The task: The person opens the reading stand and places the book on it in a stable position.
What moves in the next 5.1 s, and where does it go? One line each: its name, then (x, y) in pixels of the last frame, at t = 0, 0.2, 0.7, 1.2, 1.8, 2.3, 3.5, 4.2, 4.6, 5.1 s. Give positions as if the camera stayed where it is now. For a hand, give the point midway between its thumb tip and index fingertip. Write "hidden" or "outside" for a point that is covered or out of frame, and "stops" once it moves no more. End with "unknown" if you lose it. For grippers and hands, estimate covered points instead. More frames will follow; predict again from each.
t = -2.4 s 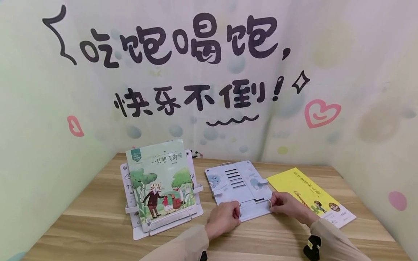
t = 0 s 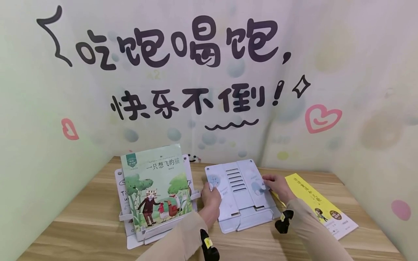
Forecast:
light blue folding reading stand: (239, 192) (240, 190) (244, 189) (247, 188) (247, 190) (247, 193) (243, 200) (240, 205) (238, 206) (238, 208)
left hand: (209, 184) (210, 183) (213, 180) (215, 176) (214, 164) (239, 161) (265, 173) (260, 180) (258, 186) (259, 189)
right hand: (263, 180) (263, 179) (267, 178) (275, 183) (278, 190) (278, 196) (270, 209) (277, 202) (273, 197) (273, 199)

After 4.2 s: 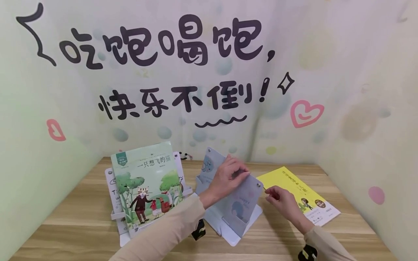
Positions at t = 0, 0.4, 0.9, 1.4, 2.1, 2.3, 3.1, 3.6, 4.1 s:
left hand: (248, 173) (247, 179) (247, 182) (244, 181) (237, 182) (237, 184) (243, 185) (246, 185) (248, 186)
right hand: (265, 194) (262, 189) (262, 192) (270, 190) (248, 203) (244, 212) (243, 216) (241, 215) (240, 213)

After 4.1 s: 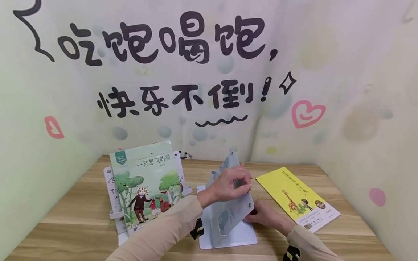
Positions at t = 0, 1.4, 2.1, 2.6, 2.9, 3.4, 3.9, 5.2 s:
light blue folding reading stand: (230, 203) (230, 202) (230, 199) (235, 196) (237, 190) (233, 182) (228, 179) (229, 179)
left hand: (249, 187) (227, 158) (223, 164) (216, 164) (211, 166) (204, 172) (202, 178) (212, 181)
right hand: (240, 214) (240, 230) (236, 223) (256, 214) (266, 197) (262, 178) (254, 169) (266, 166)

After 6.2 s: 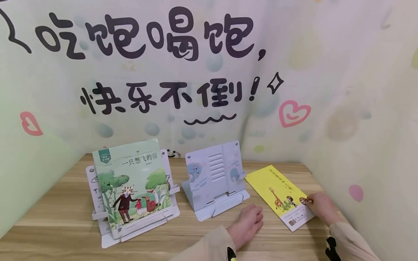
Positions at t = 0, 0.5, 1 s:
left hand: (258, 208) (261, 203) (266, 202)

